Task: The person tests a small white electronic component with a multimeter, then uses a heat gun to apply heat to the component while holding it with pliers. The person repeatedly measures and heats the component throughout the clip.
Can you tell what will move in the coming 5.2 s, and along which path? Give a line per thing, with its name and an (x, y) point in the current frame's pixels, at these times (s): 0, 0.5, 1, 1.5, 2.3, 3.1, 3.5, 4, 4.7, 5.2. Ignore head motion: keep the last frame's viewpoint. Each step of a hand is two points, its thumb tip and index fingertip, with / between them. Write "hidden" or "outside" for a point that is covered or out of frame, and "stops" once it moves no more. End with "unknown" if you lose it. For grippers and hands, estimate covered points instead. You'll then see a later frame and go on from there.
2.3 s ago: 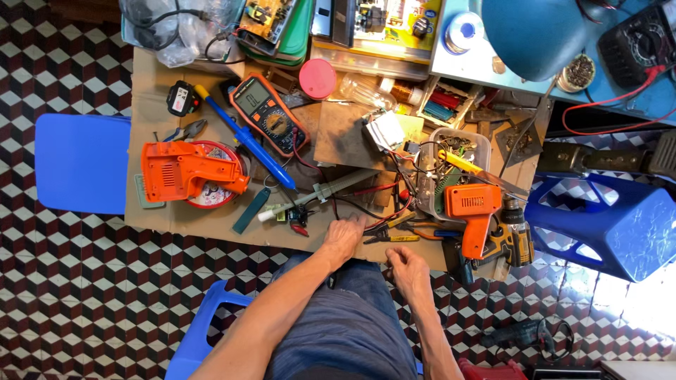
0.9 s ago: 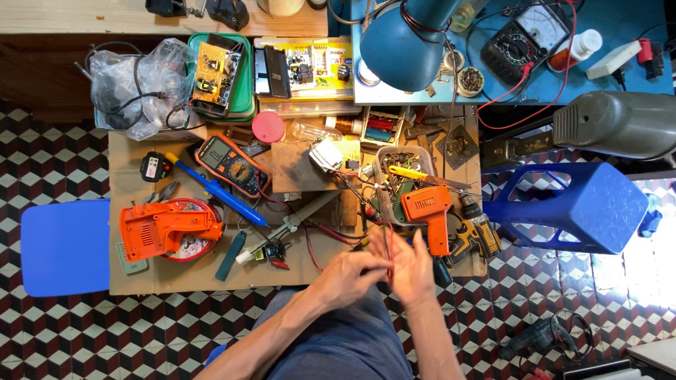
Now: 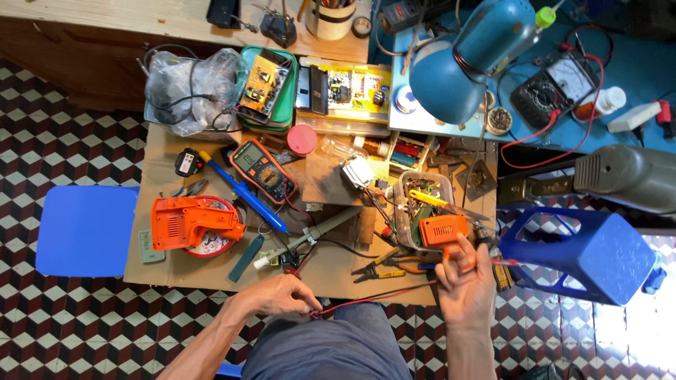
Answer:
red multimeter test probe: (488, 263) (340, 237) (351, 261) (283, 232) (292, 213) (301, 210) (304, 205) (307, 201) stops
black multimeter test probe: (465, 269) (354, 239) (365, 252) (448, 250) (404, 219) (364, 219) (368, 218) (363, 211) stops
small white electronic component with wires: (357, 173) (357, 173) (357, 173) (357, 173) (357, 173) (357, 173) (332, 185) (335, 173) (335, 172) (334, 179)
left hand: (301, 311)/(316, 309) (353, 242)/(355, 238) (365, 263)/(360, 257) (292, 233)/(281, 215) (300, 205)/(290, 188) (297, 194)/(313, 191) (300, 191)/(317, 190) (304, 187)/(320, 188) (301, 182)/(318, 182) (298, 185)/(315, 183)
right hand: (487, 243)/(459, 236) (344, 276)/(350, 269) (368, 247)/(355, 239) (442, 215)/(428, 205) (384, 211)/(381, 195) (350, 214)/(350, 200) (350, 210)/(353, 199) (346, 203)/(349, 189) stops

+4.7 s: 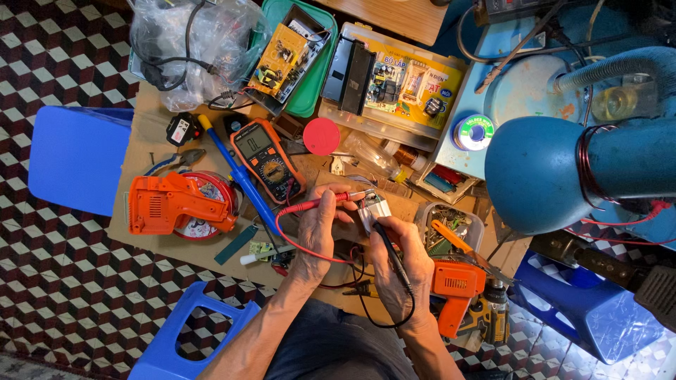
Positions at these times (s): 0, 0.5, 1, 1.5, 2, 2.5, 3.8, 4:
red multimeter test probe: (325, 201) (321, 200) (320, 200) (311, 205) (315, 203) (318, 201) (318, 213) (317, 213)
black multimeter test probe: (392, 254) (395, 249) (409, 230) (405, 227) (387, 234) stops
left hand: (326, 194)/(347, 190) (321, 193)/(343, 188) (328, 193)/(346, 192) (319, 196)/(337, 205) (321, 195)/(342, 202) (322, 193)/(343, 199) (323, 204)/(342, 209) (322, 204)/(340, 207)
right hand: (376, 235)/(384, 221) (377, 231)/(385, 217) (386, 219)/(390, 209) (382, 216)/(383, 206) (366, 225)/(373, 212) stops

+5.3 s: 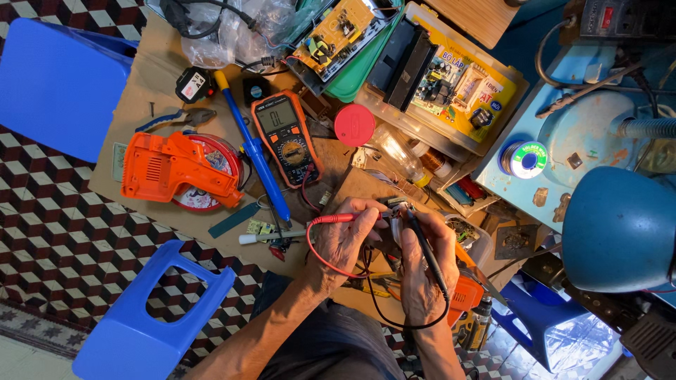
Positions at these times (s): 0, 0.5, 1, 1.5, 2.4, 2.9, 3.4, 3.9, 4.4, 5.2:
red multimeter test probe: (355, 216) (353, 216) (352, 205) (352, 204) (352, 203) (351, 201) (350, 203) (352, 202) (363, 204) (363, 196)
black multimeter test probe: (426, 247) (430, 242) (435, 257) (436, 262) (439, 260) (444, 246) (442, 243) (444, 241) (453, 239) (453, 227)
left hand: (371, 213)/(383, 212) (367, 211)/(380, 211) (363, 202)/(376, 203) (363, 195)/(378, 206) (361, 192)/(377, 205) (362, 198)/(377, 204) (361, 196)/(374, 206) (362, 197)/(375, 205) (371, 198)/(385, 203) (376, 211)/(384, 191)
right hand: (408, 232)/(418, 217) (411, 231)/(418, 215) (418, 239)/(427, 225) (418, 243)/(425, 229) (422, 242)/(427, 228) (426, 229)/(426, 215) (422, 222)/(419, 209) (422, 220)/(418, 210) (430, 220)/(427, 211) (432, 212)/(433, 206)

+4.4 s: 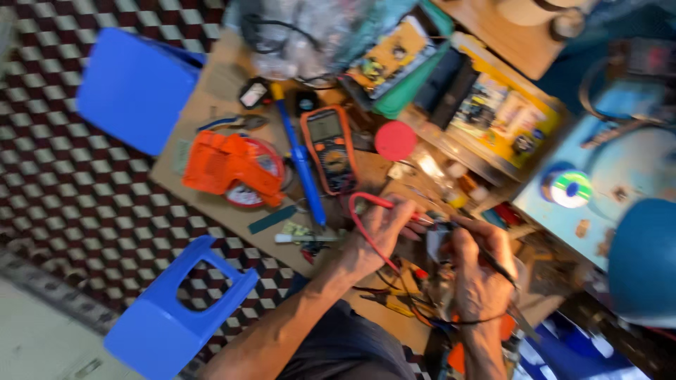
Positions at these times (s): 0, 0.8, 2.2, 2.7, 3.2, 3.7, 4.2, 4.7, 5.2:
black multimeter test probe: (485, 251) (485, 241) (480, 237) (484, 242) (485, 242) (489, 243) stops
left hand: (407, 203)/(418, 211) (408, 219)/(419, 199) (403, 194)/(413, 201) (402, 192)/(416, 202) (402, 191)/(414, 202) (404, 194)/(414, 203) stops

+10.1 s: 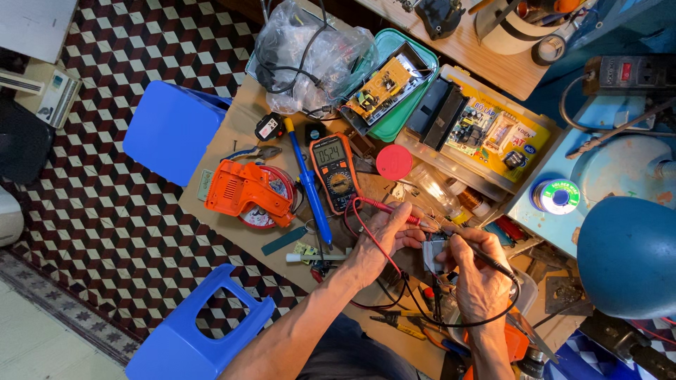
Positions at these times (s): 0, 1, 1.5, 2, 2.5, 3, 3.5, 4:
red multimeter test probe: (399, 214) (400, 213) (409, 209) (418, 206) (428, 203) (431, 204) stops
black multimeter test probe: (484, 254) (480, 256) (486, 262) (489, 266) (493, 271) (493, 276) (504, 278) (498, 276)
small white electronic component with wires: (435, 253) (433, 251) (438, 252) (442, 250) (447, 250) (448, 254) stops
left hand: (404, 206)/(420, 216) (405, 204)/(419, 216) (415, 200)/(428, 213) (427, 198)/(436, 212) (436, 197)/(442, 213) (442, 199)/(445, 213) (441, 201)/(448, 215) (440, 203)/(447, 220)
right hand: (458, 238)/(455, 235) (459, 240)/(456, 238) (463, 241)/(461, 239) (467, 244)/(466, 242) (473, 245)/(469, 240) (473, 248)/(470, 242) (478, 249)/(477, 245) (478, 250)/(477, 247)

